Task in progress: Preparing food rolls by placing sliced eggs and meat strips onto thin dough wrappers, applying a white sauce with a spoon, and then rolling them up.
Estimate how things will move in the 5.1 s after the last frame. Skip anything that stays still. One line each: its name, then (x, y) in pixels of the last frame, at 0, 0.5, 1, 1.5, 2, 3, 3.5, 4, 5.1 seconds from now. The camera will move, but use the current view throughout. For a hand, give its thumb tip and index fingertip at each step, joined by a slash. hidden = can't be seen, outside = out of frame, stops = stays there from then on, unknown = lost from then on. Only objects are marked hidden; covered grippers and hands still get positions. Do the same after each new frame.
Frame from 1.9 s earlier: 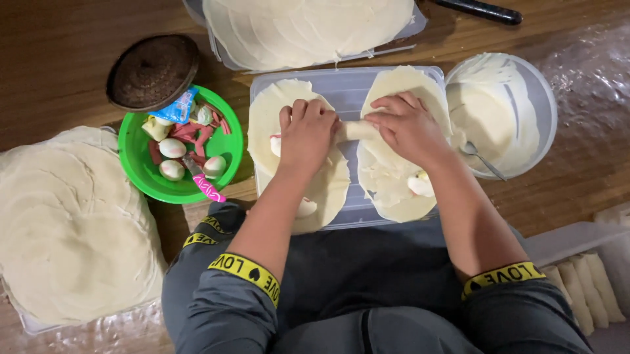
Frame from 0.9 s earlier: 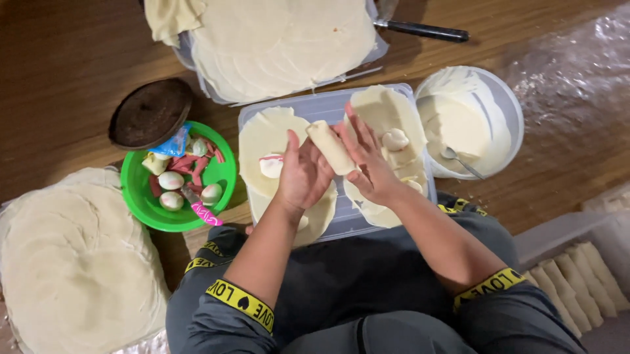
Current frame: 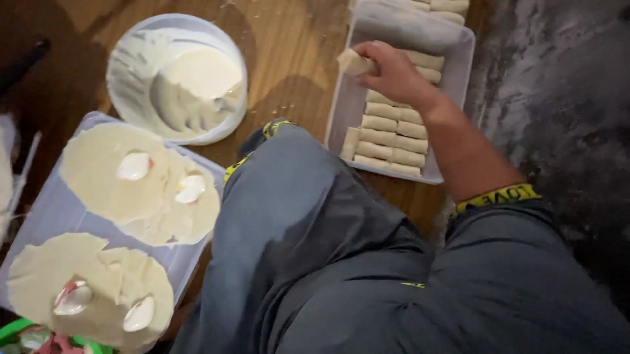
filled dough roll: (355, 64) (344, 153) hidden hidden hidden hidden hidden hidden hidden
dough wrapper with egg and meat filling: (57, 280) (57, 280) (57, 280) (50, 287) (41, 297) (61, 271) (45, 281) (47, 283) (32, 277)
left hand: (51, 309)/(53, 278) (42, 342)/(57, 323) outside/(41, 352) outside outside (23, 352)/outside (5, 353)/outside (37, 353)/(10, 344) outside
right hand: (359, 86)/(351, 59) (348, 147)/(338, 149) (194, 163)/(188, 154) (50, 333)/(43, 329) outside (54, 278)/(53, 270) (4, 298)/(23, 283) (7, 331)/outside outside

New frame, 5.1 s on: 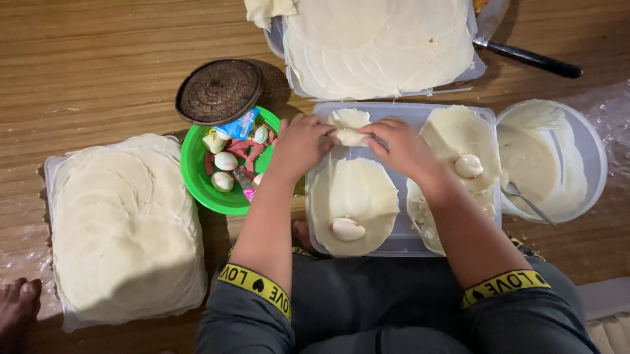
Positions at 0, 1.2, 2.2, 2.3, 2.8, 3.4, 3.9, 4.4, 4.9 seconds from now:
dough wrapper with egg and meat filling: (349, 130) (344, 121) (333, 130) (357, 131) outside (565, 300) hidden hidden hidden
dough wrapper with egg and meat filling: (354, 206) (354, 206) (354, 206) (354, 206) (354, 206) (354, 206) (358, 192) (344, 185) (352, 183)
left hand: (336, 143)/(333, 133) (337, 132)/(327, 113) (300, 130)/(337, 108) (306, 142)/(350, 117) (297, 175)/(299, 158) (287, 207)/(286, 201) (327, 237)/(324, 227) (320, 216)/(314, 214) (315, 201)/(305, 193)
right hand: (368, 142)/(364, 132) (357, 139)/(354, 114) (342, 156)/(356, 108) (365, 149)/(374, 110) outside (562, 298)/(561, 298) (495, 227)/(498, 211) (355, 212)/(358, 208) (333, 222)/(327, 215)

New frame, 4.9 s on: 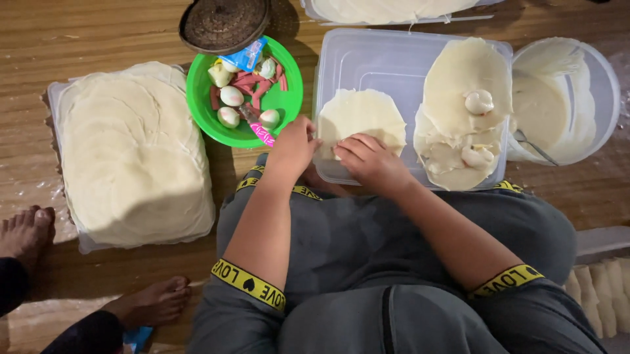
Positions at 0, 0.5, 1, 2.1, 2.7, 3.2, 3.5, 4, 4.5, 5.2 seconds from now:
dough wrapper with egg and meat filling: (361, 123) (370, 127) (375, 127) (371, 128) (374, 127) (380, 117) (381, 110) (392, 101) (434, 136) (617, 284)
left hand: (322, 142)/(312, 134) (344, 140)/(337, 144) (360, 158)/(359, 149) (352, 167)/(355, 147) (355, 142)/(357, 131) (363, 122)/(369, 115) (362, 111)/(362, 103) (375, 114)/(386, 88) (410, 115)/(449, 120) (408, 137)/(404, 124)
right hand: (341, 157)/(335, 150) (403, 165)/(404, 156) (380, 156)/(381, 156) (374, 144)/(377, 136) (378, 152)/(378, 141) (393, 131)/(386, 119) (400, 121)/(400, 109) (408, 109)/(411, 86) (435, 193)/(471, 115) outside

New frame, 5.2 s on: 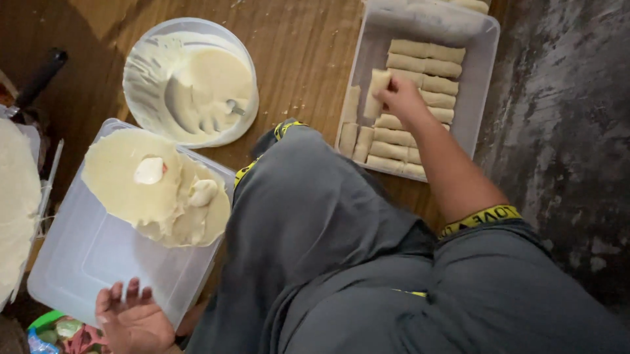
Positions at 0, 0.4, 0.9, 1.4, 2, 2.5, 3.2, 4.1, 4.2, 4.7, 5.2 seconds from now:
dough wrapper with egg and meat filling: (377, 93) (359, 113) hidden hidden hidden hidden hidden hidden hidden hidden hidden
dough wrapper with egg and meat filling: (131, 174) (131, 174) (131, 174) (107, 200) (104, 201) (86, 214) (81, 209) (78, 208) (75, 208) (69, 210) (70, 198)
translucent lidded plastic box: (133, 226) (134, 240) (116, 248) (116, 266) stops
left hand: (102, 313)/(106, 291) (207, 286)/(182, 272) (177, 295)/(144, 291) (135, 243)/(131, 246) (99, 225)/(93, 229) (104, 262)/(97, 264) (122, 231)/(87, 224) (112, 223)/(96, 215) (109, 219)/(99, 215) (101, 227)/(79, 220) (74, 216)/(72, 209)
right hand: (378, 94)/(375, 88) (361, 111)/(365, 108) (221, 85)/(212, 73) (146, 208)/(146, 200) (103, 197)/(98, 199) (106, 230)/(80, 228) (107, 206)/(97, 207) (102, 215)/(80, 211) (92, 212)/(82, 211) (94, 206)/(81, 199) (97, 193)/(71, 193)

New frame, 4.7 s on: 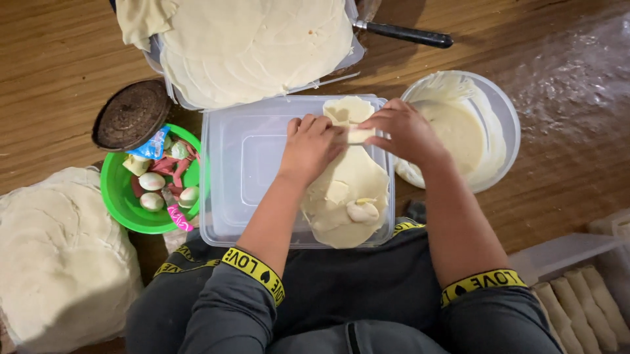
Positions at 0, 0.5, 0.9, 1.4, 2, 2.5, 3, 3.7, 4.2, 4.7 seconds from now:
dough wrapper with egg and meat filling: (351, 126) (360, 120) (359, 102) (354, 115) (371, 183) outside (557, 260) (555, 297) stops
dough wrapper with egg and meat filling: (345, 200) (345, 200) (345, 200) (345, 200) (345, 200) (345, 200) (345, 200) (345, 187) (343, 183) (337, 182)
translucent lidded plastic box: (297, 171) (297, 171) (297, 171) (297, 171) (297, 171) (297, 171) (311, 172) (296, 170) stops
left hand: (342, 151)/(340, 133) (340, 127)/(342, 121) (338, 112)/(336, 99) (360, 133)/(354, 112) (298, 191)/(374, 160) (292, 254)/(296, 213) (292, 241)/(292, 231) (354, 247)/(347, 237) (338, 217)/(332, 219) (328, 208)/(322, 208)
right hand: (367, 143)/(367, 130) (371, 134)/(361, 116) (376, 109)/(368, 92) (373, 116)/(371, 84) (372, 198)/(386, 150) (628, 285)/outside (557, 260)/(578, 271) (387, 221)/(388, 208) (384, 208)/(388, 202) (353, 224)/(348, 214)

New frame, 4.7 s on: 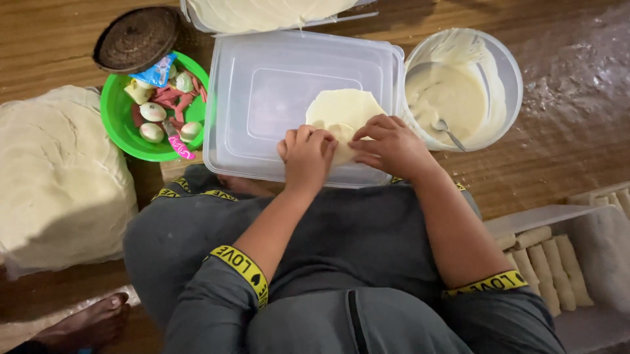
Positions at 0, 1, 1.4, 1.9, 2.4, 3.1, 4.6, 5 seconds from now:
dough wrapper with egg and meat filling: (344, 124) (356, 122) (348, 123) (346, 124) (346, 123) (348, 122) (351, 109) (348, 101)
left hand: (334, 142)/(328, 142) (362, 155)/(360, 149) (362, 161)/(362, 152) (351, 160)/(343, 147) (357, 162)/(350, 141) (355, 164)/(353, 144) (338, 127)/(336, 108) (332, 93)/(333, 93)
right hand: (358, 157)/(355, 147) (395, 148)/(397, 141) (374, 153)/(370, 149) (353, 129)/(356, 125) (362, 120)/(359, 118) (366, 155)/(364, 140) (369, 117)/(362, 101) (367, 107)/(359, 89)

